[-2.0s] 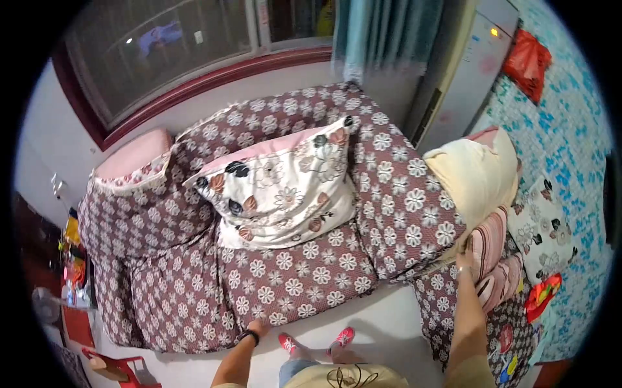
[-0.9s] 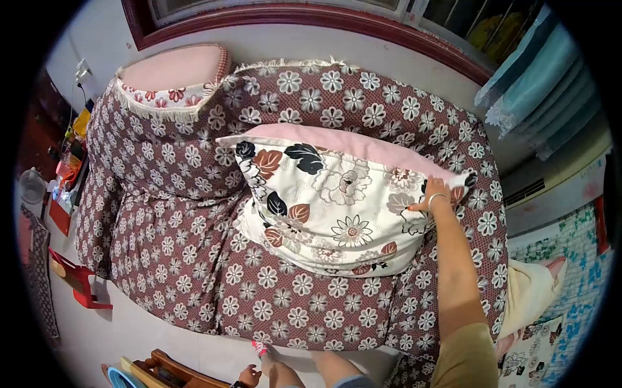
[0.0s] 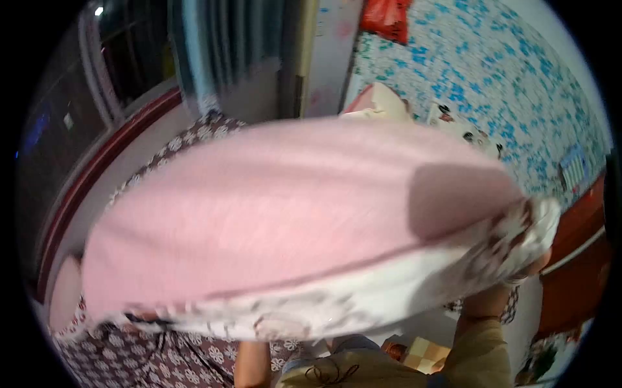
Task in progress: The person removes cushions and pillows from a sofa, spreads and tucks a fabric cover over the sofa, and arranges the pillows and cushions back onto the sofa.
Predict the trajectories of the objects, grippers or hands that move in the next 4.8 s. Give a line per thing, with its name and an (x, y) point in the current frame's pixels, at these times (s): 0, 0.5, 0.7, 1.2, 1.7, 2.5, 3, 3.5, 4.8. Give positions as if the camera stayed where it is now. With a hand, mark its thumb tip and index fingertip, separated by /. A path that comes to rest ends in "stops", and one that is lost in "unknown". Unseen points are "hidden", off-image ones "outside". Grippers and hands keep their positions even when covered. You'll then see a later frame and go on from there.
large floral pillow with pink back: (306, 228) (471, 115) (434, 161) (425, 166) stops
maroon floral sofa cover: (165, 359) (165, 359) (165, 359) (165, 359) (165, 359) (165, 359) (165, 359) (165, 359) (118, 367)
left hand: (252, 270)/(265, 269) (417, 129)/(410, 131) (367, 276)/(364, 273) outside outside outside outside outside unknown
right hand: (504, 209)/(505, 194) (526, 209)/(531, 206) (430, 195)/(432, 194) (384, 194)/(384, 195) (286, 257)/(282, 244) (195, 364)/(192, 357) outside/(143, 385) (109, 377)/(101, 367) (67, 337)/(67, 336)

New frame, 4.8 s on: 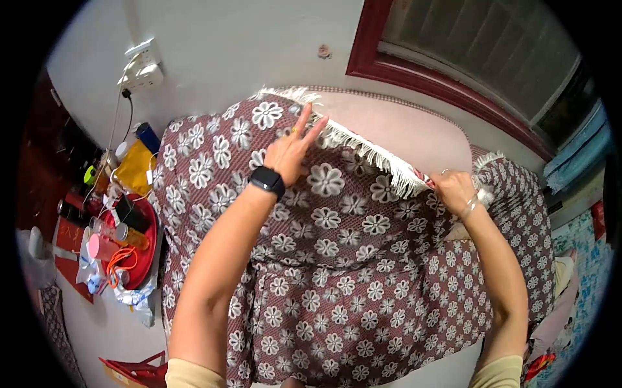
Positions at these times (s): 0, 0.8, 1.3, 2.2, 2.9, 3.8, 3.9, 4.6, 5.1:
maroon floral sofa cover: (350, 252) (346, 204) (339, 224) (283, 286) (239, 309) (275, 310) (275, 309) (259, 324) (260, 323)
small red plastic chair: (141, 373) (141, 373) (141, 373) (141, 373) (141, 373) (140, 369) (136, 367) (89, 353) (89, 353)
left hand: (298, 169)/(323, 120) (307, 94)/(310, 85) (307, 99)/(309, 88) outside/(181, 380) (169, 375)/(166, 371) (117, 366)/(121, 364) (114, 362)/(119, 362) (99, 341)/(103, 336) (175, 337)/(177, 327)
right hand: (436, 181)/(436, 180) (423, 110)/(423, 102) (374, 136)/(385, 118) (309, 373)/(313, 359) (227, 379)/outside (228, 376)/(228, 377) (227, 376)/(225, 376) (225, 387)/outside outside

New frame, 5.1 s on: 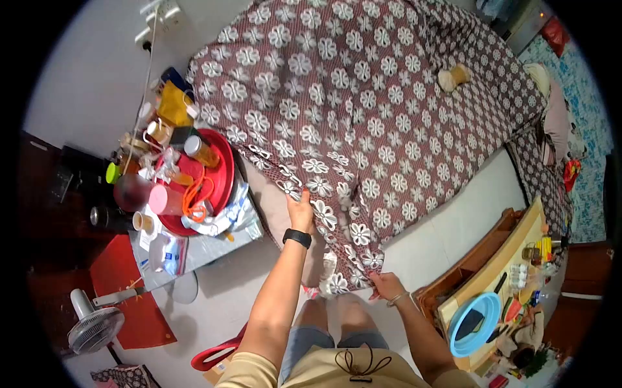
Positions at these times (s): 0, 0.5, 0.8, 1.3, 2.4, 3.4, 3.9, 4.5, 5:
maroon floral sofa cover: (364, 121) (354, 83) (327, 71) (320, 58) (325, 75) (355, 73) (452, 120) (439, 149) (538, 110)
left hand: (304, 189)/(298, 183) (326, 190)/(327, 184) (267, 181)/(268, 170) (203, 91)/(220, 95) (182, 88)/(190, 87) (281, 193)/(285, 203) (321, 234)/(323, 231) (354, 174)/(346, 173) unknown
right hand: (372, 274)/(376, 285) (269, 158)/(284, 149) (270, 136)/(284, 143) (278, 111)/(280, 110) (253, 193)/(259, 187) (373, 315)/(368, 304) (360, 272)/(358, 264) (368, 305)/(373, 302) unknown

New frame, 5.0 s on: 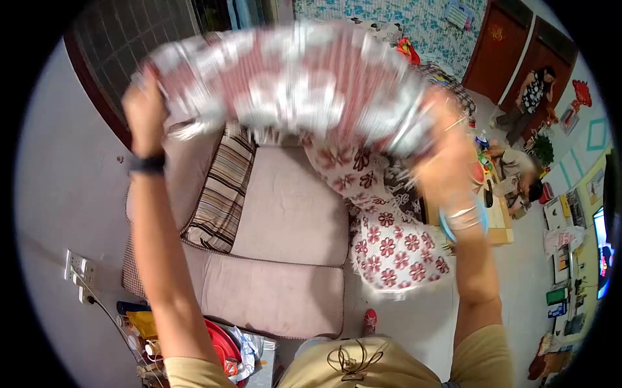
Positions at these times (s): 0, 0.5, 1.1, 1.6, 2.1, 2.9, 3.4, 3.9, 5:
maroon floral sofa cover: (311, 97) (275, 203) (273, 208) (303, 102) (185, 180) (181, 224) (250, 224) (250, 245) (259, 211)
left hand: (158, 79)/(163, 94) (154, 257)/(159, 264) (161, 270)/(167, 276) (89, 96)/(95, 87) (74, 173)/(79, 170) (89, 234)/(89, 231) (160, 262)/(146, 255) (293, 319)/(291, 312) (289, 331)/(298, 326)
right hand: (420, 153)/(421, 118) (303, 338)/(304, 324) (332, 343)/(335, 331) (463, 26)/(455, 17) (303, 153)/(287, 156) (175, 297)/(182, 293) (329, 315)/(335, 313) (335, 304)/(340, 309) (330, 287)/(335, 289)

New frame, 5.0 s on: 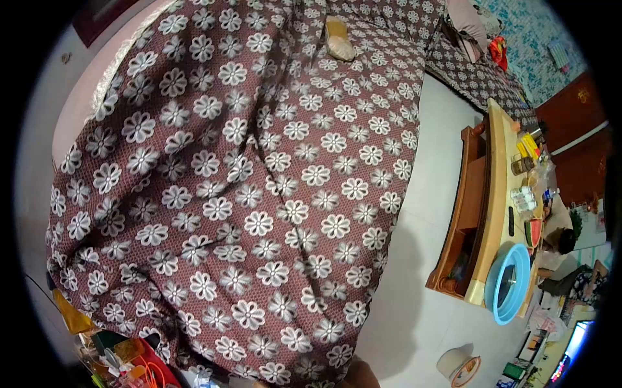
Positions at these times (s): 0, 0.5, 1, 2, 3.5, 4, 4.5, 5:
maroon floral sofa cover: (262, 175) (265, 171) (242, 196) (91, 224) (75, 207) (51, 229) (59, 245) (43, 256)
left hand: (258, 364)/(271, 358) (261, 363)/(275, 357) (274, 378)/(275, 372) (57, 249)/(52, 234) (47, 214)/(52, 218) (51, 266)/(49, 271) (38, 264)/(41, 257) unknown
right hand: (334, 339)/(338, 336) (338, 337)/(338, 337) (374, 356)/(379, 351) (81, 129)/(98, 115) (66, 124)/(76, 104) (44, 221)/(44, 204) (53, 197)/(57, 187) unknown

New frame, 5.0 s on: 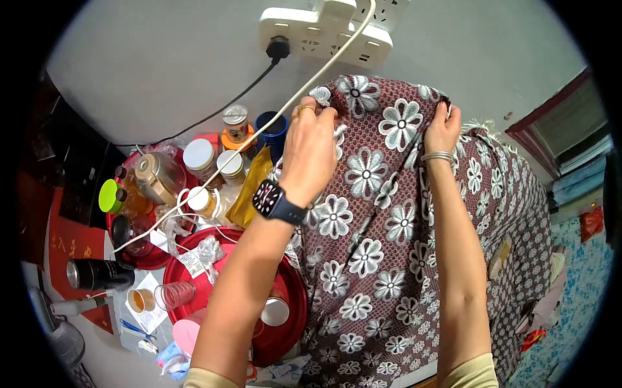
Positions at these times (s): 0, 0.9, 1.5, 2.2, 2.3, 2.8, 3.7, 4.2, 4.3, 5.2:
maroon floral sofa cover: (403, 233) (416, 247) (412, 248) (412, 255) (410, 259) (411, 258) (418, 239) (411, 241) (409, 236) (419, 275)
left hand: (329, 136)/(332, 116) (293, 224)/(289, 221) (289, 213)/(291, 207) (293, 216)/(287, 209) (280, 205)/(270, 218) (261, 226)/(257, 207) (286, 162)/(288, 166) (299, 149)/(303, 161) (300, 148)/(305, 162) (296, 233)/(308, 230)
right hand: (440, 104)/(439, 111) (330, 206)/(320, 175) (319, 243)/(312, 221) (310, 250)/(311, 220) (309, 247)/(311, 220) (293, 243)/(295, 232) (348, 253)/(355, 246) (467, 159)/(468, 157) (473, 151)/(475, 152) (334, 365)/(346, 353)

